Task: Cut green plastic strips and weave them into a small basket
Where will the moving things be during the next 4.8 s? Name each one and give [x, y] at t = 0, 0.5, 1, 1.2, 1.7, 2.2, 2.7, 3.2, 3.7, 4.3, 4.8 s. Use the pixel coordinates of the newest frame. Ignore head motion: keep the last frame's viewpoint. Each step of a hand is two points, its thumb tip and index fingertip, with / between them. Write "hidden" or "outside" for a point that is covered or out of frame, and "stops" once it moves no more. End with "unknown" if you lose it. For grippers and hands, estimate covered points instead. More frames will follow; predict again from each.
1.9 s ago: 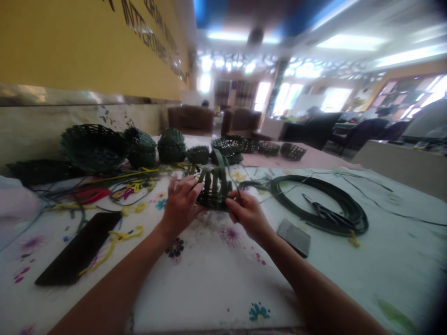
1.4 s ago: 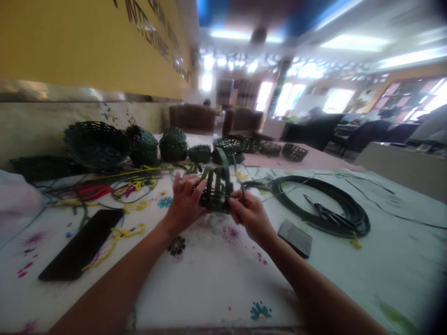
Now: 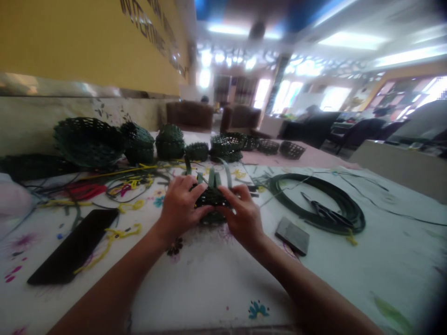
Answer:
partly woven green basket: [212, 198] [210, 199] [207, 198] [202, 196] [206, 197] [205, 190] [208, 187] [207, 186] [206, 188] [207, 188] [199, 184]
left hand: [216, 205]/[206, 189] [212, 202]/[207, 185] [206, 198]/[203, 177] [198, 191]/[188, 171] [201, 195]/[198, 181] [189, 185]/[184, 170] [196, 190]/[183, 178] [194, 189]/[181, 174] [196, 189]/[182, 175] [193, 189]/[182, 179] [183, 182]/[169, 170]
right hand: [221, 202]/[218, 187] [222, 202]/[217, 185] [224, 201]/[219, 185] [224, 200]/[219, 185] [221, 201]/[218, 183] [227, 196]/[229, 176] [230, 192]/[234, 173] [227, 195]/[233, 173] [227, 195]/[233, 173] [227, 197]/[232, 176] [246, 183]/[240, 180]

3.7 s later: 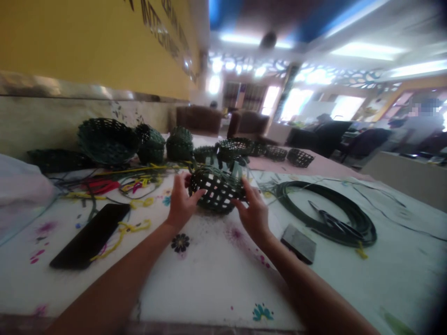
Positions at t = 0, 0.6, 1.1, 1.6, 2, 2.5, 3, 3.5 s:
left hand: [205, 189]/[193, 175] [203, 189]/[194, 179] [194, 182]/[181, 170] [204, 188]/[193, 169] [208, 192]/[197, 172] [205, 190]/[193, 170] [205, 193]/[187, 179] [207, 193]/[193, 183]
right hand: [236, 197]/[242, 176] [235, 199]/[242, 179] [255, 187]/[249, 183] [230, 198]/[239, 188] [236, 196]/[244, 191] [236, 195]/[242, 193] [232, 199]/[239, 195] [237, 195]/[243, 198]

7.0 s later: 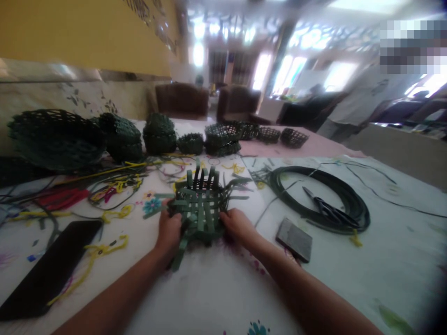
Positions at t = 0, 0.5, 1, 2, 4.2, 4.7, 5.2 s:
partly woven green basket: [200, 209] [202, 202] [206, 203] [207, 201] [201, 202] [202, 208] [200, 197]
left hand: [182, 214]/[178, 204] [184, 208]/[186, 195] [182, 220]/[187, 197] [183, 214]/[179, 184] unknown
right hand: [222, 214]/[223, 227] [222, 214]/[232, 225] [224, 219]/[227, 223] [223, 218]/[227, 224] [220, 212]/[237, 230] [224, 215]/[227, 229] [223, 205]/[232, 223]

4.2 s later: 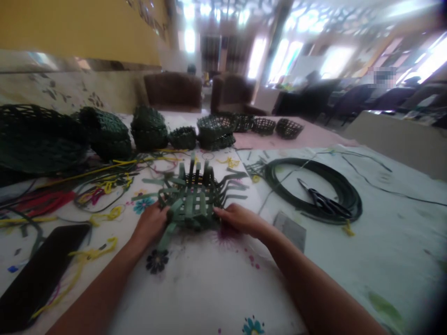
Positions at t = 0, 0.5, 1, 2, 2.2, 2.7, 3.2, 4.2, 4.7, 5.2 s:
partly woven green basket: [193, 199] [195, 205] [192, 195] [197, 189] [198, 204] [199, 208] [187, 210] [191, 214] [192, 210] [191, 208]
right hand: [214, 209]/[231, 227] [218, 211]/[221, 225] [217, 201]/[226, 219] [223, 193]/[232, 198] [223, 197]/[233, 205] [218, 203]/[227, 211] [206, 224]/[205, 215] [205, 219]/[201, 197] [204, 219]/[206, 201] [205, 217]/[206, 204]

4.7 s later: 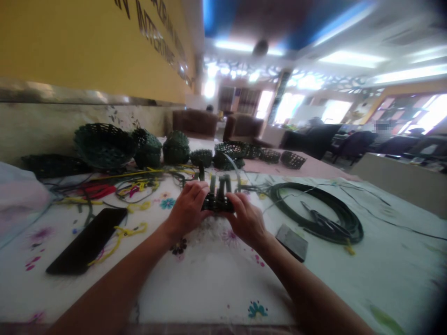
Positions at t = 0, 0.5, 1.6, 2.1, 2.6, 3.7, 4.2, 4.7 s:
partly woven green basket: [217, 196] [216, 195] [208, 184] [200, 187] [202, 185] [200, 192] [203, 195] [206, 195]
short green plastic strip: hidden hidden [227, 179] [235, 180] [242, 179] [242, 181] [239, 182] [227, 190]
left hand: [216, 208]/[213, 193] [216, 208]/[214, 195] [197, 194]/[197, 187] [180, 196]/[181, 188] [185, 197]/[184, 190] [162, 182]/[157, 177] [190, 207]/[198, 202] [199, 191]/[191, 201]
right hand: [222, 209]/[225, 195] [223, 208]/[224, 199] [237, 200]/[233, 202] [239, 195]/[233, 198] [244, 192]/[239, 197] [244, 194]/[238, 192] [240, 196]/[235, 196] [225, 206]/[224, 199]

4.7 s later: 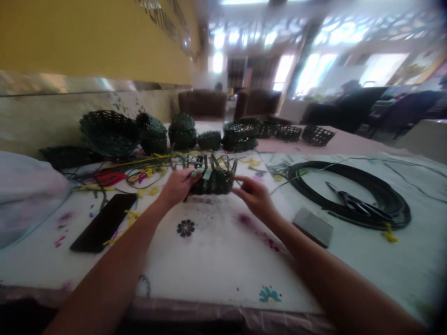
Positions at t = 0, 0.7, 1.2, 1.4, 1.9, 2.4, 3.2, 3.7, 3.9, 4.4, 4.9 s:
partly woven green basket: [211, 178] [216, 181] [217, 180] [223, 177] [228, 170] [229, 172] [230, 174] [228, 174] [227, 174] [224, 179] [224, 178]
short green plastic strip: [234, 171] hidden hidden hidden hidden [261, 165] [261, 160] [261, 163] [261, 163] [254, 164] [254, 165]
knotted yellow cord: [131, 218] [131, 218] [131, 218] [131, 218] [131, 218] [131, 218] [160, 206] [164, 199] [160, 172] [150, 173] [150, 173]
left hand: [202, 173]/[196, 184] [203, 170]/[203, 182] [204, 171]/[203, 180] [191, 163]/[195, 167] [183, 159]/[187, 161] [123, 187]/[113, 175] [149, 201]/[156, 202] [158, 217]/[170, 212] [161, 187]/[168, 184] [118, 216]/[112, 195] [121, 217]/[116, 196]
right hand: [232, 189]/[231, 181] [233, 187]/[238, 197] [235, 186]/[240, 194] [243, 180]/[248, 189] [253, 173]/[258, 181] [252, 175]/[256, 180] [250, 174]/[254, 180] [250, 173]/[253, 181] [249, 174]/[252, 181] [243, 180]/[246, 184] [243, 180]/[247, 184]

